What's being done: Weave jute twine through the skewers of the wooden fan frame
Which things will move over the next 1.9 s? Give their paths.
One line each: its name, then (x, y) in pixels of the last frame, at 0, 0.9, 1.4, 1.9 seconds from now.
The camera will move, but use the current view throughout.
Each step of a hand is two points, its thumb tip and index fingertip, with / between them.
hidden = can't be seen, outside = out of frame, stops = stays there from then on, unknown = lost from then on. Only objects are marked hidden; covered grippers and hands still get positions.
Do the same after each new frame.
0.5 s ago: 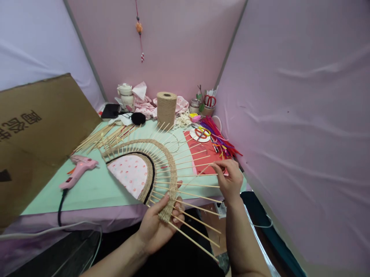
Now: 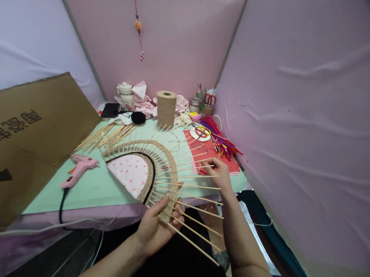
jute twine strand: (198, 168) (183, 158) (195, 162) (203, 160)
right hand: (201, 161)/(203, 166) (182, 155)/(186, 161) (199, 161)/(201, 163) (209, 162)/(209, 158)

